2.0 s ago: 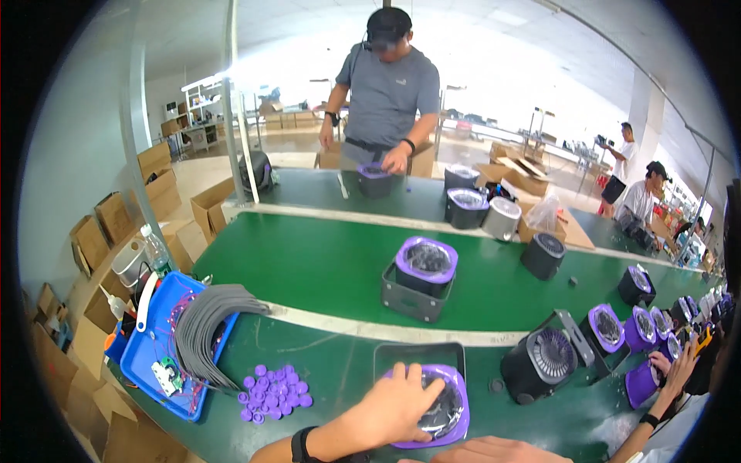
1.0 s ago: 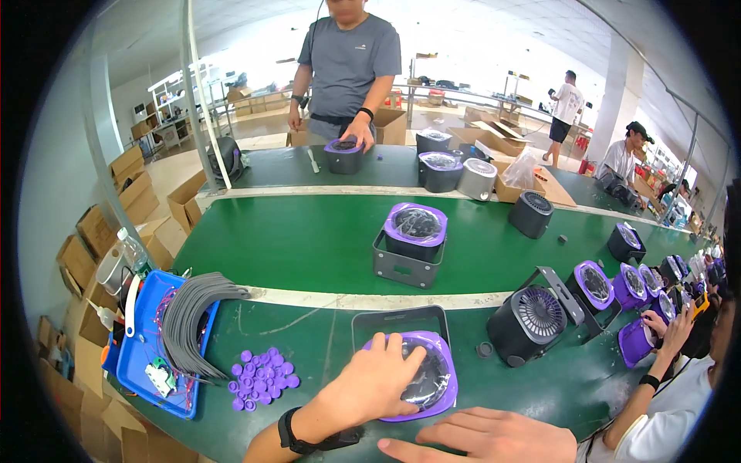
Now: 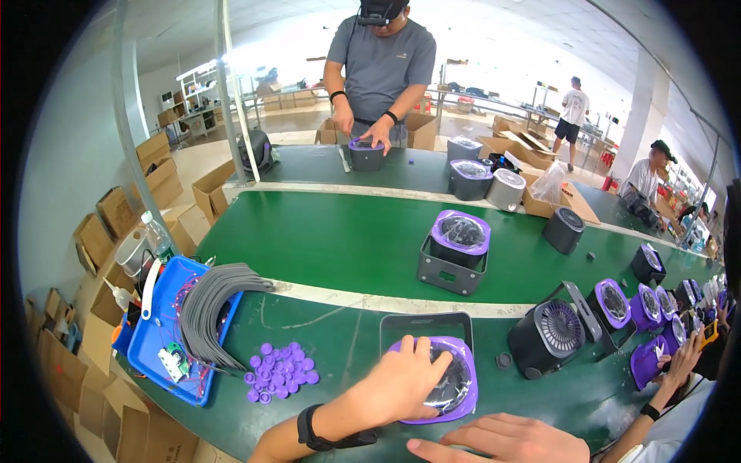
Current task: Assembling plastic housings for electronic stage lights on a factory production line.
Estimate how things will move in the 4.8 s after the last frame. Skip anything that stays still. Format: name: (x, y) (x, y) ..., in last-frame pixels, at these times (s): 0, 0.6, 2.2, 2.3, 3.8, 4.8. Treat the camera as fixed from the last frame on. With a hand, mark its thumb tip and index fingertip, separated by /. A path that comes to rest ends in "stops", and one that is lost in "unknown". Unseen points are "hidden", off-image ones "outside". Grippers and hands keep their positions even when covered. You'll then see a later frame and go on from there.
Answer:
dark gray housing with purple rim and bracket: (431, 370) (428, 373) (422, 374) (422, 373) (431, 371) (449, 371)

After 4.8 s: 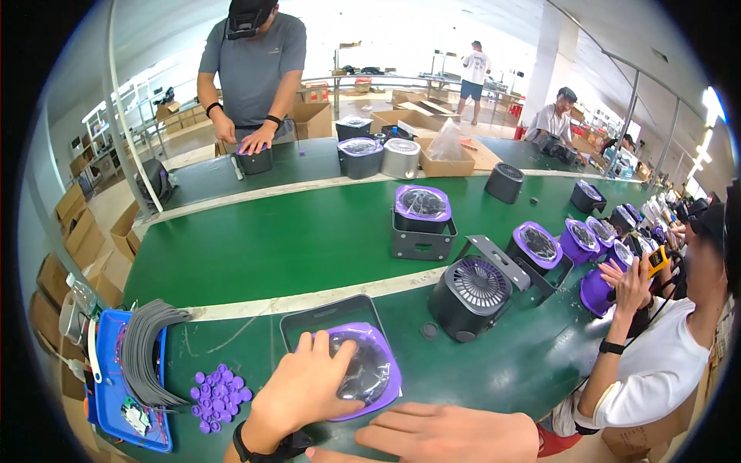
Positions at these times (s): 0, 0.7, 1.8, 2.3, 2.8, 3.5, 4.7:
dark gray housing with purple rim and bracket: (347, 362) (349, 357) (306, 262) (216, 230) (188, 241) (218, 230) (218, 230)
left hand: (355, 402)/(346, 349) (348, 395)/(342, 339) (340, 303)/(347, 265) (236, 250)/(232, 234) (215, 247)/(210, 239) (327, 423)/(330, 367) (387, 430)/(399, 410)
right hand: outside/(318, 457) outside/(321, 458) outside outside outside outside outside

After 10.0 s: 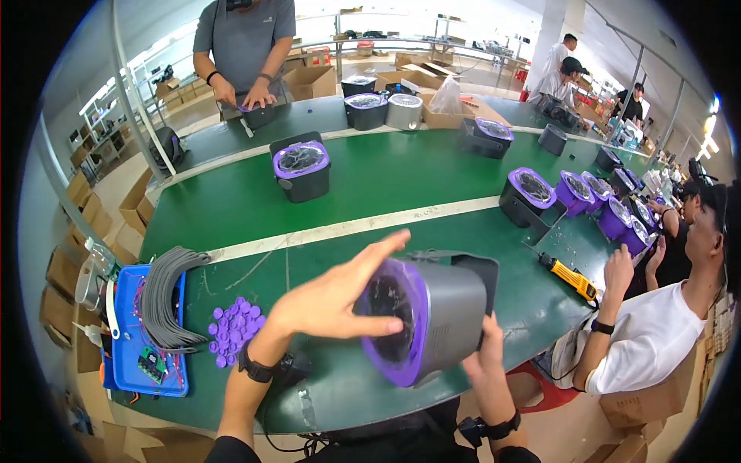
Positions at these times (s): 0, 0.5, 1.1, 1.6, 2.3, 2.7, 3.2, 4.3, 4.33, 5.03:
dark gray housing with purple rim, grille and bracket: (426, 317) (390, 318) (399, 339) (396, 338) (397, 340) (394, 337) (371, 324) (350, 322) (350, 324) (277, 274)
left hand: (394, 327)/(396, 227) (389, 319)/(364, 258) (384, 333)/(374, 269) (384, 357)/(383, 280) (381, 382)/(390, 315) (372, 375)/(377, 310) (346, 326)/(353, 279) (322, 359)/(366, 330) (317, 363)/(367, 329) (264, 311)/(300, 223)
right hand: (476, 309)/(472, 287) (451, 320)/(441, 306) (433, 324)/(428, 313) (444, 330)/(444, 314) (447, 335)/(448, 317) (445, 336)/(446, 315) (425, 333)/(429, 310) (410, 327)/(407, 308) (411, 327)/(408, 307) (420, 330)/(419, 311)

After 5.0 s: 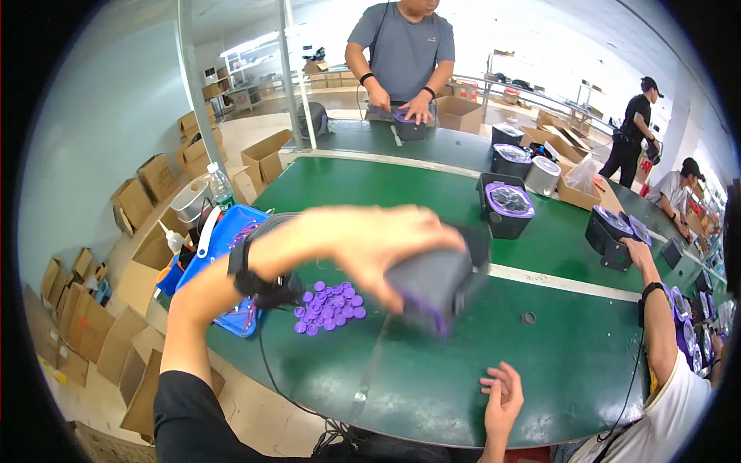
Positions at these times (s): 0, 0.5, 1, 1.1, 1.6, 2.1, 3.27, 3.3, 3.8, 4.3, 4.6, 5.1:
dark gray housing with purple rim, grille and bracket: (438, 280) (323, 182) (329, 178) (303, 180) (296, 177) (303, 176) (477, 174) stops
left hand: (389, 305)/(458, 245) (312, 193)/(329, 156) (330, 181)/(332, 157) (323, 180)/(323, 160) (304, 182)/(303, 162) (307, 185)/(306, 164) (483, 297)/(488, 292) (486, 291)/(491, 286) (492, 278)/(494, 268) (484, 346)/(489, 343) (483, 336)/(488, 335) (483, 326)/(482, 328)
right hand: (495, 380)/(502, 363) (463, 407)/(464, 398) (468, 406)/(467, 398) (469, 406)/(467, 399) (489, 408)/(483, 401) (483, 400)/(479, 393) (472, 403)/(470, 399) stops

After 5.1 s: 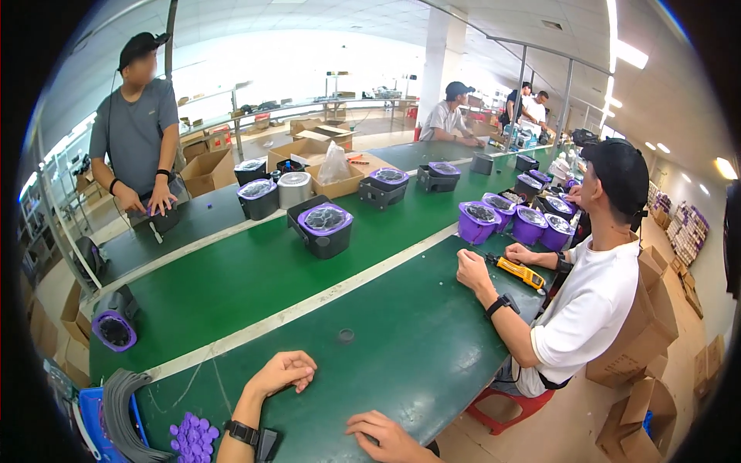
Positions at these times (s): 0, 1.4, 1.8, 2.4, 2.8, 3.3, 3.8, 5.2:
small dark gray round cap: (345, 336) (345, 336) (345, 336) (345, 336) (329, 337) (264, 359) (249, 360) (248, 362)

